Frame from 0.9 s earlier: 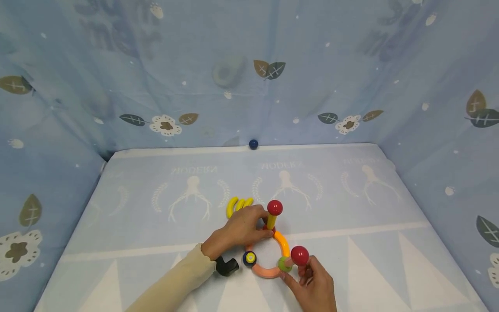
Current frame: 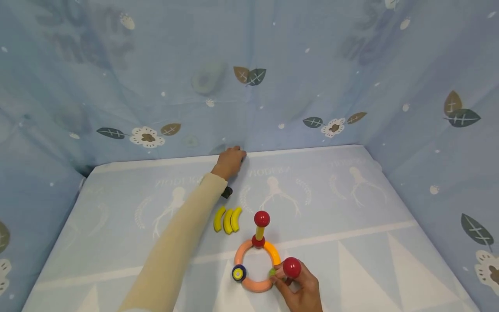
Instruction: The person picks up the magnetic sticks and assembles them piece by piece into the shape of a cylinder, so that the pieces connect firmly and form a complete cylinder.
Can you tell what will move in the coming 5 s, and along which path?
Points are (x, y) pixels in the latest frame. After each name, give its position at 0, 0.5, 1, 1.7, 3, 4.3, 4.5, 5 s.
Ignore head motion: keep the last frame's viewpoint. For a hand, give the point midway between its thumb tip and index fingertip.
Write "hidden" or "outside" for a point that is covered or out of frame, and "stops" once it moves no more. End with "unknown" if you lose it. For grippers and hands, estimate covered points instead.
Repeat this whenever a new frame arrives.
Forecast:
blue magnetic ball: (239, 171) (239, 193) (230, 266) (237, 271) stops
curved yellow magnetic stick: (235, 219) (235, 219) (235, 219) (235, 219) (239, 214) (239, 243) stops
curved yellow magnetic stick: (227, 221) (227, 221) (227, 221) (227, 221) (227, 221) (224, 223) (228, 218) (285, 206)
left hand: (241, 159) (242, 195) (239, 267) (244, 271) (243, 205) (221, 218) (226, 219) (282, 207)

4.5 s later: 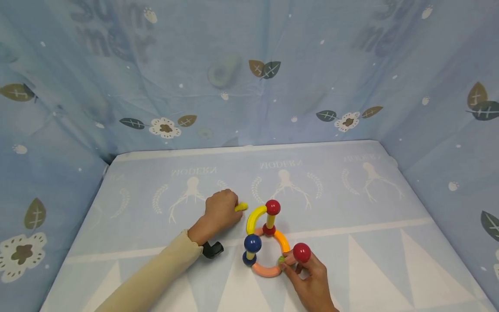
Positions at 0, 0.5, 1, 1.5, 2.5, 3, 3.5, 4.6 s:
curved yellow magnetic stick: (240, 207) (296, 196) (298, 203) (295, 221) stops
curved yellow magnetic stick: (230, 208) (230, 208) (230, 208) (230, 208) (230, 208) (222, 203) (276, 276) (279, 259)
left hand: (238, 209) (293, 197) (296, 208) (293, 227) (245, 190) (218, 206) (266, 272) (273, 263)

